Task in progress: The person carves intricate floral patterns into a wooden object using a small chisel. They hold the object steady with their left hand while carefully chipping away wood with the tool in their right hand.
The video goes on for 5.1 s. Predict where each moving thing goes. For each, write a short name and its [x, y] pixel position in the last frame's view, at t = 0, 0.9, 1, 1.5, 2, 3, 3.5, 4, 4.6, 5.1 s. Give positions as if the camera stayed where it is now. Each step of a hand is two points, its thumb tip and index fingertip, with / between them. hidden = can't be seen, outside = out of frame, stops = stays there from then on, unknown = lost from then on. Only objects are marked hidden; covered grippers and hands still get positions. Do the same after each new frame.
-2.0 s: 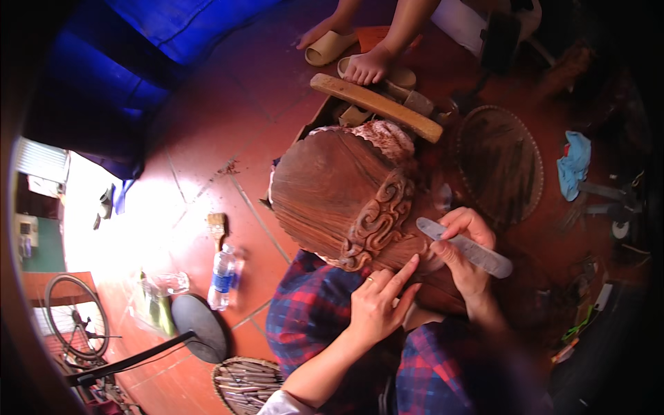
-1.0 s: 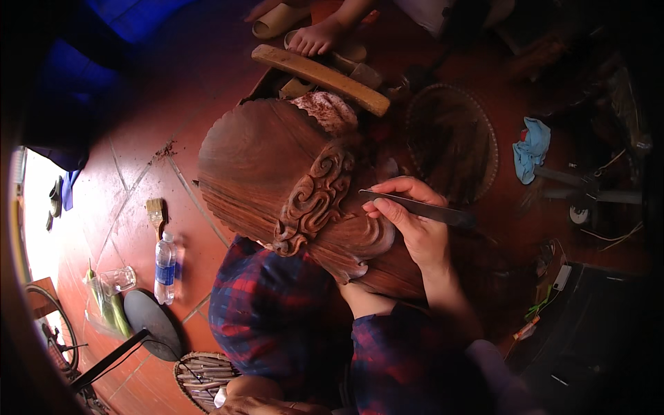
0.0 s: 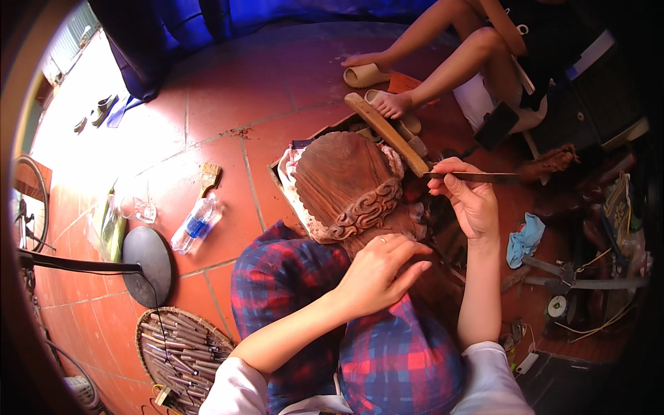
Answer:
flat steel carving blade with rounded end: [472, 177] [423, 202] [428, 197] [426, 196] hidden hidden hidden hidden hidden hidden
left hand: [422, 267]/[425, 252] [442, 276]/[443, 227] [444, 261]/[442, 212] [436, 260]/[439, 213] [357, 236]/[349, 222] [371, 222]/[358, 202] [364, 215]/[351, 202] [300, 204]/[311, 200] [302, 206]/[316, 214] [320, 190]/[318, 208]
right hand: [448, 175]/[437, 168] [397, 205]/[397, 200] [404, 203]/[406, 198] [400, 202]/[402, 197] [301, 226]/[314, 217] [306, 222]/[310, 218] [310, 223]/[321, 220] [315, 227]/[328, 221] [317, 216]/[329, 215] [312, 221]/[323, 218]

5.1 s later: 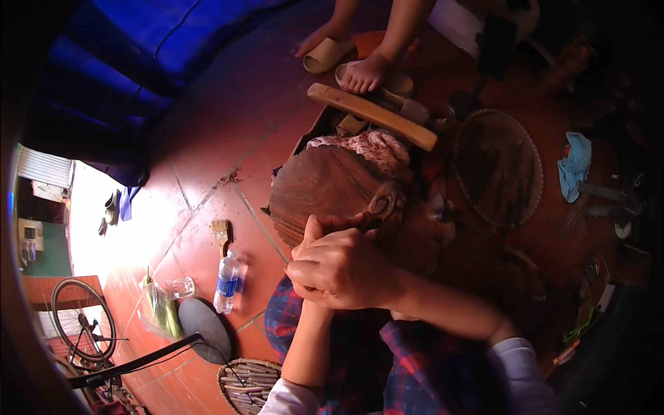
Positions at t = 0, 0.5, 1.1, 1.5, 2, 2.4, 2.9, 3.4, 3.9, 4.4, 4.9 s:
dark flat carving blade with square end: hidden hidden hidden hidden hidden [525, 152] [432, 199] [414, 185] [415, 186] [422, 203] [418, 199]
left hand: [287, 245]/[292, 266] [294, 274]/[323, 275] [387, 281]/[375, 262] [433, 277]/[429, 263] [424, 277]/[425, 266] [458, 284]/[456, 235] [476, 287]/[476, 239] [469, 268]/[463, 214] [463, 263]/[449, 205] [465, 278]/[460, 224] [464, 269]/[458, 214]
right hand: [292, 282]/[301, 276] [300, 284]/[309, 278] [356, 280]/[357, 256] [505, 172]/[509, 176] [506, 218]/[512, 220] [527, 134]/[517, 133] [400, 212]/[398, 205] [392, 204]/[387, 200] [397, 203]/[391, 199] [400, 218]/[394, 215] [399, 213]/[392, 210]

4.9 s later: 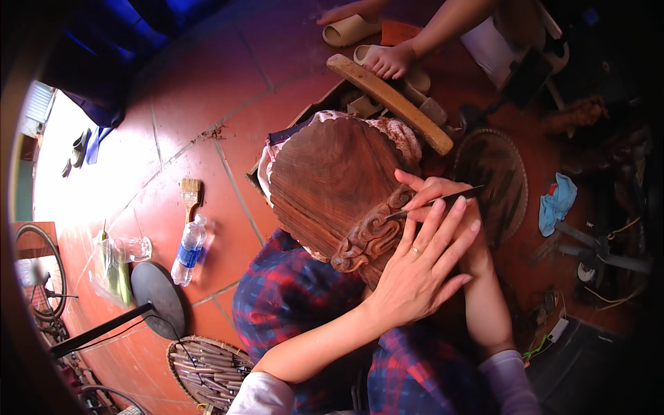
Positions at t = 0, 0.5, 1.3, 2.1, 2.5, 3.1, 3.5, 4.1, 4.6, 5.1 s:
dark flat carving blade with square end: [438, 201] [434, 200] [435, 195] [430, 191] [424, 180] [420, 175] [412, 193] [426, 184] [468, 189] [495, 232]
left hand: [466, 279]/[476, 225] [466, 281]/[474, 227] [467, 276]/[471, 217] [473, 278]/[476, 215] [472, 266]/[474, 203] [473, 264]/[468, 195] [474, 277]/[465, 203] [475, 276]/[474, 212] [447, 278]/[446, 225] [408, 255]/[385, 202]
right hand: [416, 212]/[408, 207] [411, 209]/[406, 201] [407, 208]/[401, 199] [403, 204]/[402, 192] [403, 193]/[406, 186] [397, 186]/[399, 180] [391, 192]/[395, 189] [398, 189]/[400, 183] [465, 189]/[457, 180] [489, 226]/[495, 227]

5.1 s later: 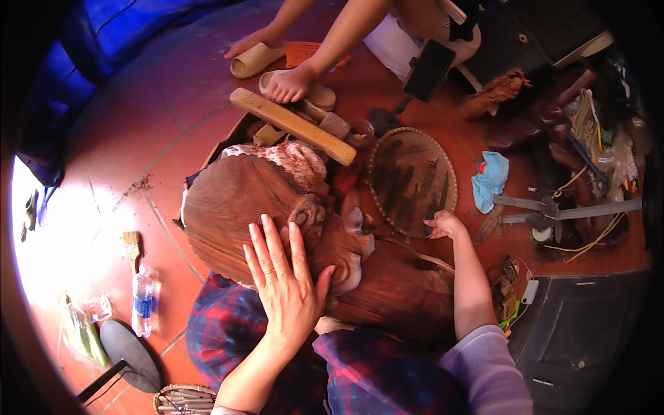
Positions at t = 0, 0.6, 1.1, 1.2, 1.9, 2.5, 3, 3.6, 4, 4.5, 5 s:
flat steel carving blade with rounded end: hidden hidden hidden hidden hidden [234, 199] [234, 199] [234, 200] [234, 200] [382, 216] [237, 373]
left hand: [329, 268]/[290, 223] [364, 303]/[370, 268] [300, 274]/[288, 238] [276, 261]/[265, 230] [328, 285]/[326, 260] [267, 236]/[254, 225] [272, 237]/[260, 239] [272, 236]/[261, 239] [262, 252]/[254, 248] [291, 300]/[285, 299] [297, 315]/[281, 299]
right hand: [421, 219]/[428, 218] [415, 203]/[420, 211] [413, 203]/[415, 209] [424, 209]/[426, 212] [398, 209]/[400, 210] [209, 204]/[228, 204] [172, 205]/[189, 224] [165, 219]/[179, 229] [174, 232]/[157, 197] [419, 152]/[390, 190] [231, 382]/[219, 359]

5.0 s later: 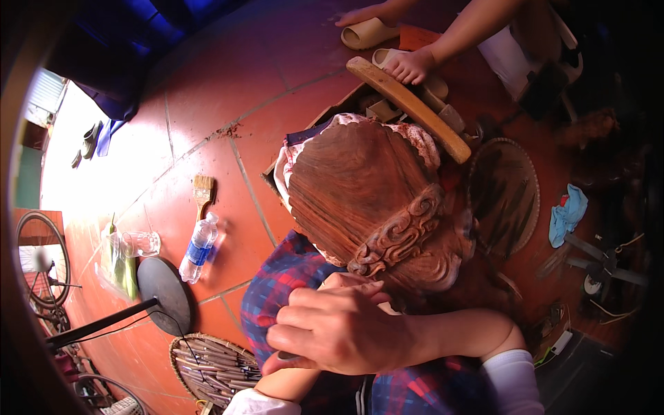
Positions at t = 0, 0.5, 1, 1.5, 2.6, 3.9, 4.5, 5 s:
flat steel carving blade with rounded end: [306, 355] [359, 268] [348, 256] [361, 253] [452, 243] [445, 237] [445, 230] [449, 229]
left hand: [381, 305]/[372, 285] [382, 272]/[352, 247] [368, 269]/[345, 244] [363, 270]/[346, 246] [465, 313]/[478, 274] [465, 308]/[462, 244] [464, 308]/[461, 242] [462, 301]/[464, 242]
right hand: [294, 363]/[291, 336] [299, 322]/[311, 311] [285, 306]/[292, 298] [281, 305]/[281, 287] [416, 244]/[418, 237] [416, 234]/[411, 228] [417, 234]/[411, 228] [419, 231]/[412, 222]

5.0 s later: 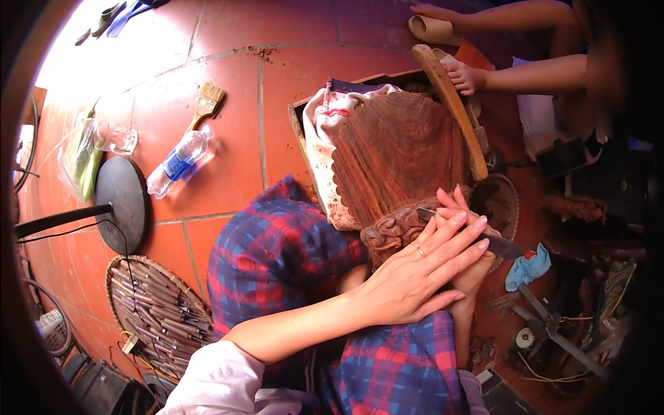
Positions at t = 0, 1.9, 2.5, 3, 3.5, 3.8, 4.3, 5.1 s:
flat steel carving blade with rounded end: [471, 232] [462, 250] [466, 245] [461, 248] [463, 245] [462, 248] [465, 244] [490, 248]
left hand: [456, 302]/[481, 249] [450, 314]/[475, 260] [452, 312]/[479, 258] [450, 313]/[475, 258] [451, 313]/[477, 257] [452, 313]/[477, 253] [453, 314]/[479, 251] [440, 310]/[469, 259]
right hand: [446, 224]/[439, 213] [442, 234]/[432, 221] [446, 232]/[435, 223] [437, 233]/[427, 225] [441, 233]/[434, 224] [434, 228]/[430, 220] [442, 231]/[436, 221] [477, 235]/[473, 221]

